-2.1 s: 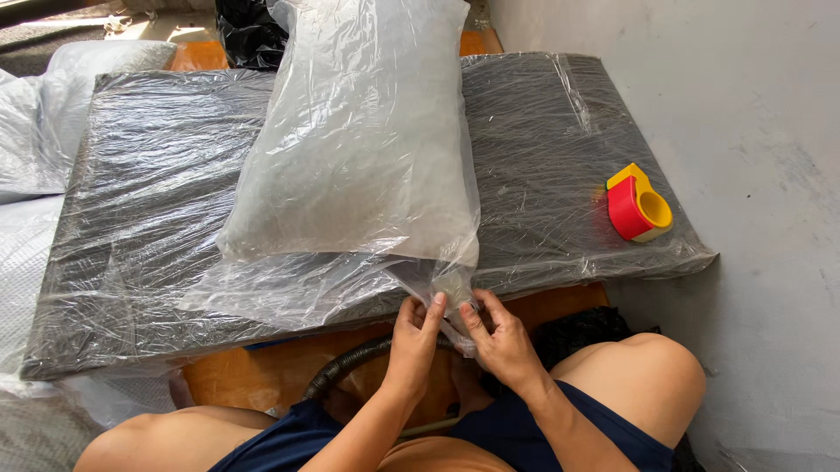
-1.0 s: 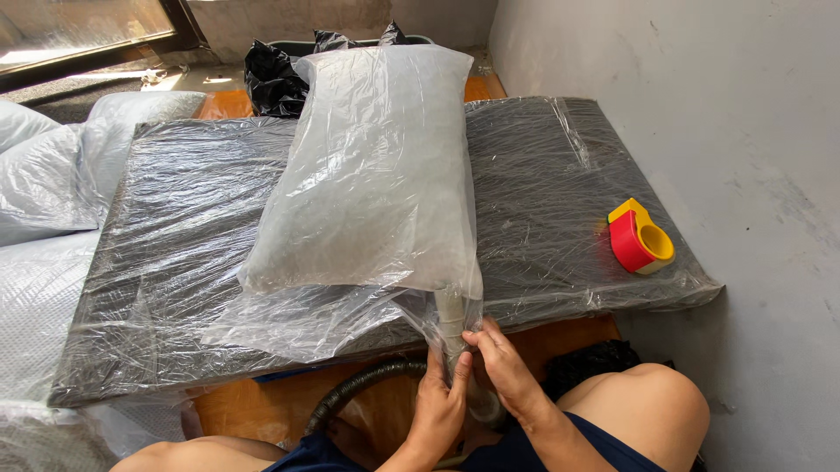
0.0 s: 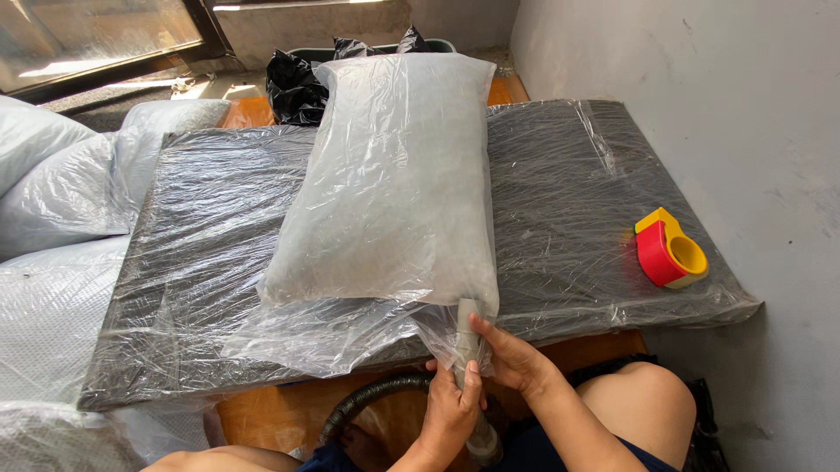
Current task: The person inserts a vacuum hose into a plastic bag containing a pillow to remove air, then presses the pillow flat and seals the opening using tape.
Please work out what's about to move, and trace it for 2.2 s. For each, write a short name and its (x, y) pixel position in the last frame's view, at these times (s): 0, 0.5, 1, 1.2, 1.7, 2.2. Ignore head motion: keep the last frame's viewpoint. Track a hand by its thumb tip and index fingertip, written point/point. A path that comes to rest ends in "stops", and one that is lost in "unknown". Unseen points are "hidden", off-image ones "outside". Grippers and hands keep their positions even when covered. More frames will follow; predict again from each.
left hand: (474, 365)/(475, 361) (469, 364)/(474, 365) (468, 361)/(460, 350) (468, 363)/(452, 343) (463, 389)/(447, 369) (277, 331)/(298, 337)
right hand: (471, 320)/(434, 334) (467, 338)/(445, 356) (449, 342)/(453, 353) (447, 335)/(457, 355) (434, 349)/(447, 365) (449, 330)/(470, 343)

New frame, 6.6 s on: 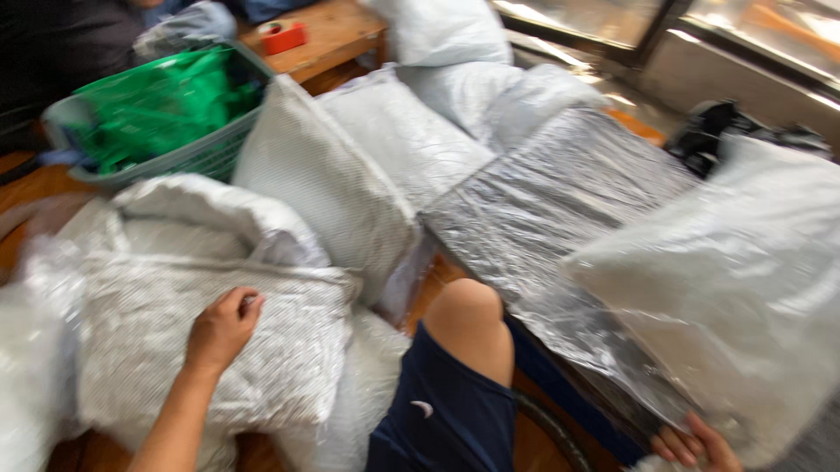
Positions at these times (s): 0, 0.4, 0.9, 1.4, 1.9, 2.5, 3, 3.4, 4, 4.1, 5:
white pillow in clear plastic bag: (722, 288) (772, 290) (761, 294) (741, 289) (739, 288) (736, 289) (735, 289) stops
black vacuum hose with grey nozzle: (676, 459) (675, 469) outside stops
left hand: (264, 306)/(258, 301) (661, 242)/(611, 244) (628, 264)/(592, 275) (595, 269)/(582, 279) (598, 274)/(590, 277) (599, 278)/(587, 285) (599, 279)/(585, 287) (601, 281)/(589, 287) stops
right hand: (688, 424)/(703, 452) (682, 420)/(696, 446) (684, 419)/(698, 458) (681, 421)/(694, 462) (680, 424)/(693, 458) stops

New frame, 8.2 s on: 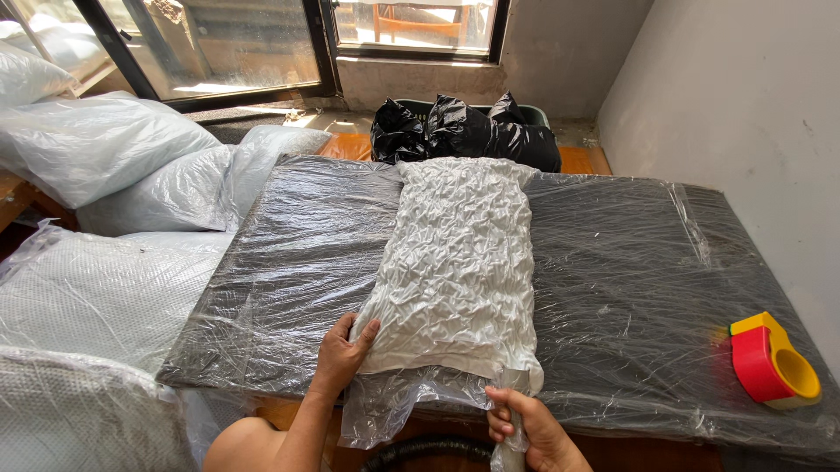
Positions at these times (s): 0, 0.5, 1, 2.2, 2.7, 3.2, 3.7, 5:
black vacuum hose with grey nozzle: (513, 427) (514, 428) (514, 429) (515, 429) (514, 437) stops
left hand: (377, 326)/(372, 331) (377, 327)/(371, 333) (378, 327)/(371, 334) (381, 331)/(373, 336) (425, 288)/(408, 260) (495, 261)/(476, 223) (497, 265)/(476, 224) (499, 231)/(478, 207)
right hand: (485, 388)/(508, 411) (486, 389)/(509, 412) (486, 390)/(510, 415) (487, 391)/(511, 414) (484, 396)/(508, 420) (484, 404)/(509, 427) (485, 410)/(507, 432) (486, 419)/(509, 443)

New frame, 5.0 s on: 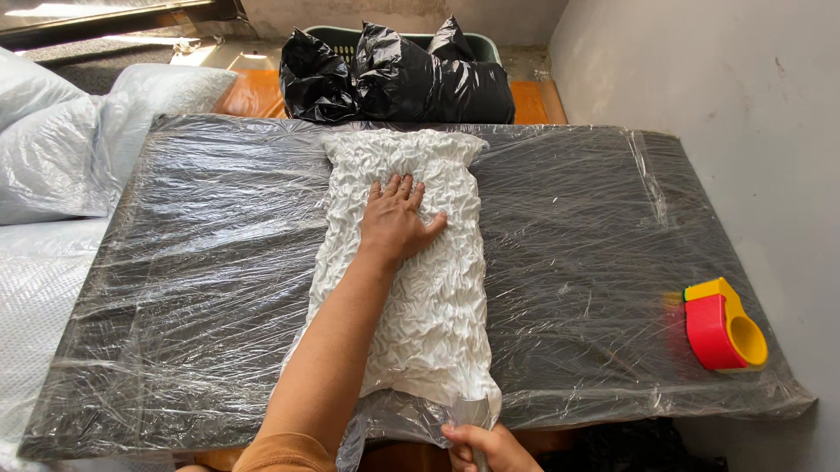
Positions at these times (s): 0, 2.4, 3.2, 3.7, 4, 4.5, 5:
black vacuum hose with grey nozzle: (475, 452) hidden hidden (472, 425) (471, 424) (473, 449) (475, 449)
left hand: (447, 213)/(422, 180) (413, 161)/(382, 151) (482, 171)/(453, 150) (398, 205)/(378, 175) (383, 205)/(372, 175) (460, 225)/(436, 187) (477, 237)/(453, 190)

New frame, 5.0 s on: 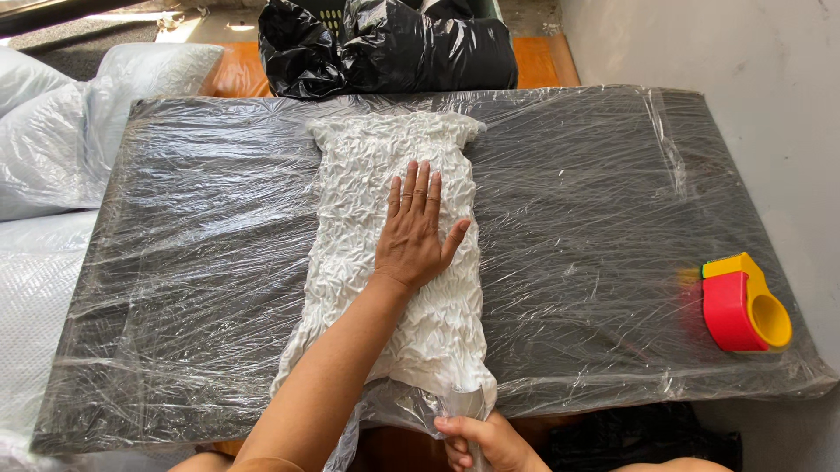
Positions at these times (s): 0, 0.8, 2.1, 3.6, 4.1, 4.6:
white pillow in clear plastic bag: (392, 252) (396, 252) (398, 262) (396, 256) (404, 255) (413, 257)
black vacuum hose with grey nozzle: (470, 439) (473, 452) (483, 445) hidden hidden (485, 419)
left hand: (467, 222)/(440, 172) (378, 245)/(354, 208) (448, 237)/(434, 191) (479, 145)/(439, 124) (465, 126)/(428, 99) (397, 134)/(368, 101)

